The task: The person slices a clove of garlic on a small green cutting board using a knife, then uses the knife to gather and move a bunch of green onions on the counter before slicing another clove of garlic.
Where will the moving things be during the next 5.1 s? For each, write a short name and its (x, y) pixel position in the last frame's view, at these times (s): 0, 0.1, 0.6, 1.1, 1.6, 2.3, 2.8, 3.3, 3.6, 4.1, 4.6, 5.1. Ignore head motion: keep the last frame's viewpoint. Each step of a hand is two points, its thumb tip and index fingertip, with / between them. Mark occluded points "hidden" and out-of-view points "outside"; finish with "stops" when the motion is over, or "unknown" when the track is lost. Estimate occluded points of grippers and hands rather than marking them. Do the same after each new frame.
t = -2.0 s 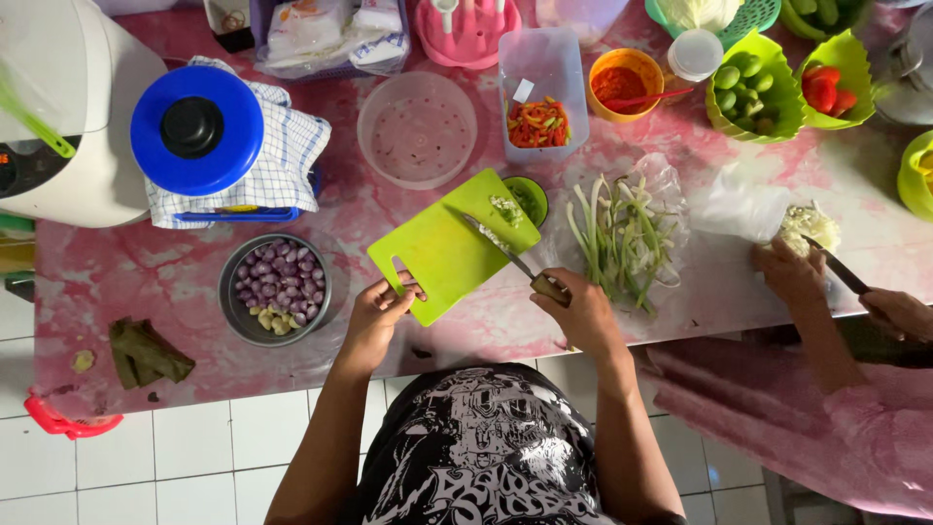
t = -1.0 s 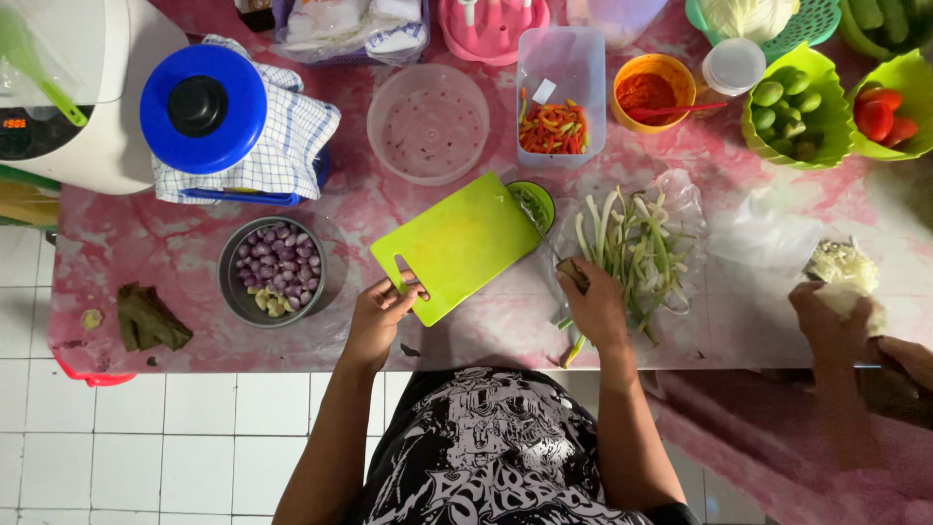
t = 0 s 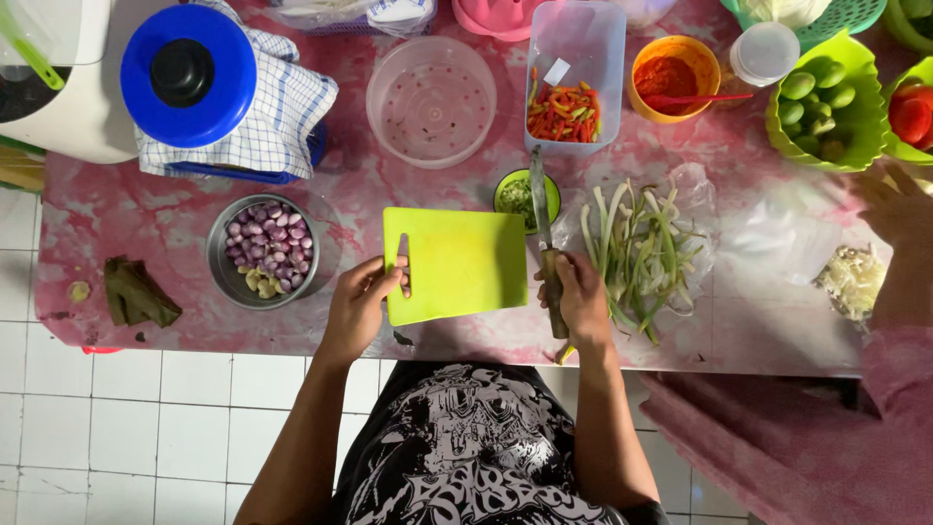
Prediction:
green cutting board: (455, 264) (467, 265) (495, 256) (487, 246) (480, 246) (478, 241) (484, 246) (492, 256) (493, 259) (448, 249) (449, 234) (394, 271)
kitchen knife with wooden handle: (545, 238) (544, 234) (556, 222) (558, 249) (568, 291) (588, 271) (599, 275) (579, 274) (571, 269) (573, 285) (549, 252) (503, 290)
left hand: (398, 273)/(410, 266) (408, 278)/(418, 268) (442, 270)/(452, 265) (438, 258)/(448, 250) (430, 255)/(441, 244) (441, 253)/(446, 238) (441, 251)/(448, 241) (438, 257)/(447, 252) (442, 261)/(452, 255) (394, 251)/(406, 242) (398, 230)/(412, 223) (345, 267)/(360, 262)
right hand: (562, 257)/(547, 258) (563, 253)/(544, 256) (577, 244)/(563, 245) (578, 265)/(564, 267) (590, 308)/(574, 317) (590, 292)/(603, 263) (598, 296)/(613, 270) (598, 284)/(578, 277) (598, 288)/(566, 288) (581, 316)/(575, 309) (565, 293)/(580, 268) (521, 335)/(537, 314)

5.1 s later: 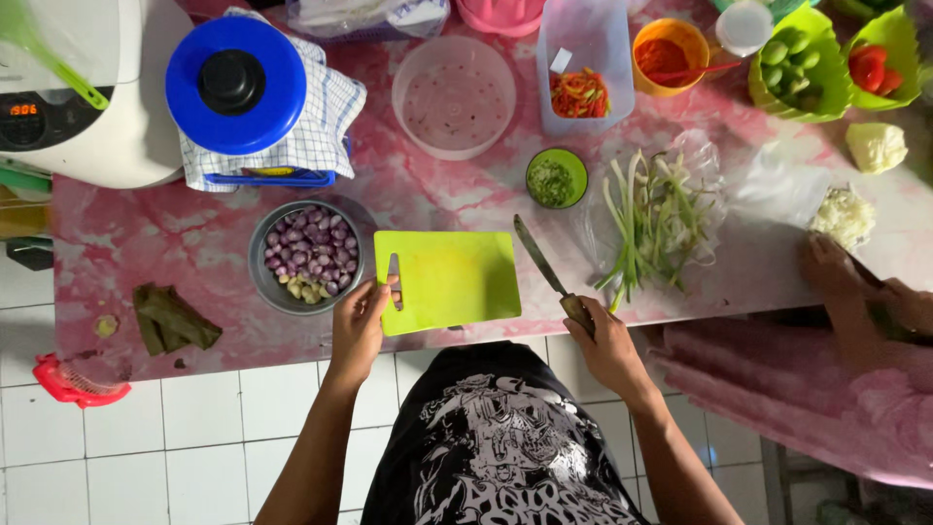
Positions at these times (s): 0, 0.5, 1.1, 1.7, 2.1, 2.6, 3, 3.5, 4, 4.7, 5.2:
green cutting board: (448, 280) (451, 277) (457, 257) stops
kitchen knife with wooden handle: (554, 280) (504, 271) (494, 250) (499, 256) (490, 253) (490, 253) (490, 253) (490, 253) (490, 253) (490, 253) (498, 245)
bunch of green onions: (652, 216) (652, 216) (652, 216) (652, 216) (652, 216) (652, 216) (652, 216) (633, 208) (645, 208) stops
short green onion piece: hidden hidden hidden hidden hidden hidden hidden hidden hidden (556, 237) (433, 255)
long curved green onion stalk: hidden hidden hidden hidden (636, 258) (636, 258) (636, 258) (636, 258) (617, 255) (603, 252) (593, 244)
left hand: (387, 288)/(396, 282) (407, 300)/(409, 290) (422, 308)/(405, 270) (423, 293)/(419, 271) (540, 284)/(550, 269) (571, 300)/(578, 281) (545, 291)/(550, 277) (581, 261)/(594, 237) (596, 244)/(606, 235) (552, 265)/(556, 259) (442, 278)/(437, 270)
right hand: (567, 322)/(575, 301) (515, 311)/(526, 291) (502, 284)/(514, 268) (520, 285)/(531, 271) (596, 281)/(605, 266) (602, 299)/(615, 271) (583, 289)/(602, 266) (615, 279)/(623, 273) (630, 285)/(638, 273) (578, 277)/(587, 256) (496, 274)/(512, 251)

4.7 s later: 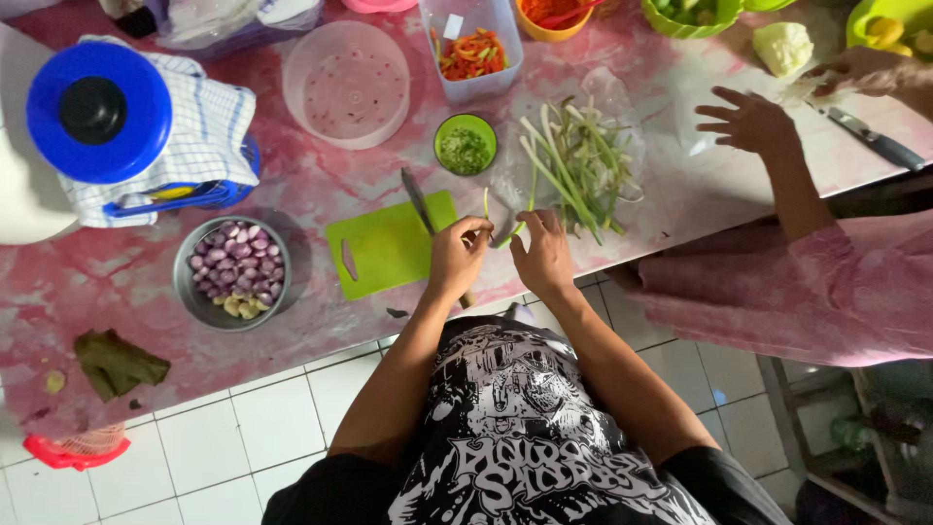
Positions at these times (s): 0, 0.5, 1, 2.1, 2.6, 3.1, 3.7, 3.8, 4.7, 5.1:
kitchen knife with wooden handle: (430, 226) (431, 222) (436, 237) (406, 259) (412, 264) (415, 272) (415, 268) (411, 263) (412, 270) (411, 279)
short green onion piece: (485, 203) (370, 244) (381, 241) (390, 240) (394, 241) (395, 242) (390, 238) (389, 238) (393, 242) (387, 247)
left hand: (487, 232)/(490, 226) (385, 266)/(378, 258) (384, 263)/(376, 255) (391, 249)/(390, 238) (391, 252)/(391, 238) (391, 250)/(391, 239) (386, 246)/(384, 238) (386, 245)/(383, 238) (388, 254)/(388, 247) (373, 267)/(383, 246)
right hand: (516, 240)/(520, 216) (438, 252)/(450, 226) (447, 262)/(456, 242) (414, 290)/(436, 279) (437, 304)/(442, 273) (437, 312)/(442, 289) (428, 296)/(441, 284) (437, 306)/(438, 271) (435, 307)/(439, 287) (430, 312)/(440, 293)

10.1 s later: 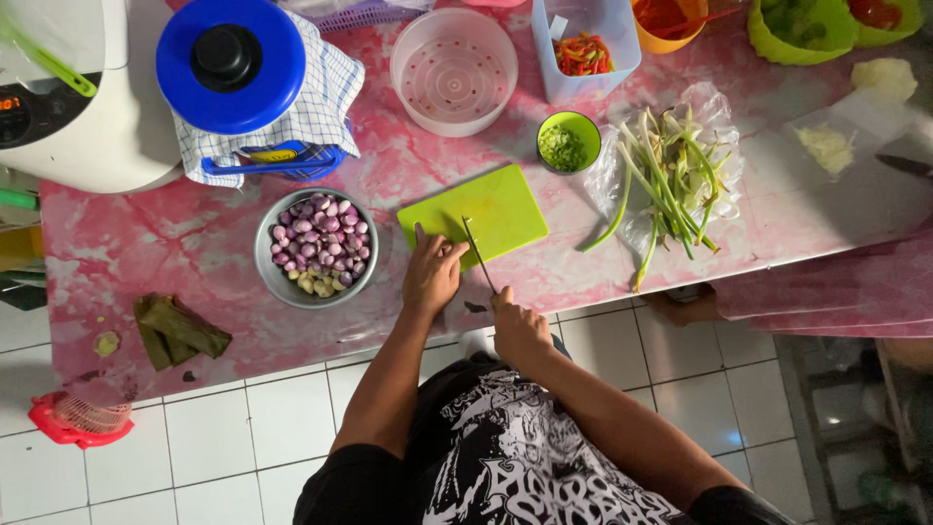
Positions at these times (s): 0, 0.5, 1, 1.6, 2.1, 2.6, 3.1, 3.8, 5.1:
kitchen knife with wooden handle: (487, 277) (486, 276) (488, 280) (485, 272) (482, 264) (481, 263) (494, 262) (505, 263) (504, 265)
left hand: (456, 257)/(467, 244) (456, 256)/(467, 242) (460, 254)/(468, 242) (462, 252)/(465, 250) (463, 255)/(463, 251) (455, 262)/(461, 251) (455, 259)/(465, 257) (457, 267)/(455, 259) (468, 270)/(475, 246)
right hand: (502, 321)/(511, 289) (505, 319)/(510, 296) (506, 328)/(511, 303) (496, 307)/(504, 296) (494, 298)/(505, 289) (503, 307)/(503, 281) (502, 311)/(511, 286) (518, 311)/(526, 283) (514, 302)/(529, 290)

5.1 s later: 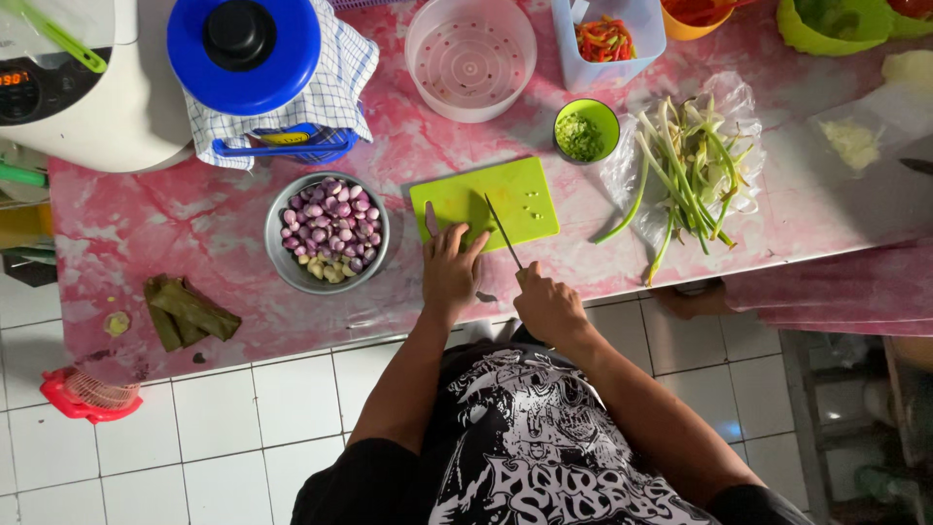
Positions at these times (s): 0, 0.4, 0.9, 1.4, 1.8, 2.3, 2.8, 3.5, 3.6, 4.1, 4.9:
right hand: (523, 290)/(538, 279) (522, 288)/(532, 273) (526, 304)/(535, 276) (520, 305)/(528, 280) (518, 309)/(524, 288) (514, 311)/(526, 285) (511, 316)/(527, 289) (512, 314)/(521, 289) (505, 324)/(517, 293) (510, 324)/(527, 288) (512, 307)/(528, 275)

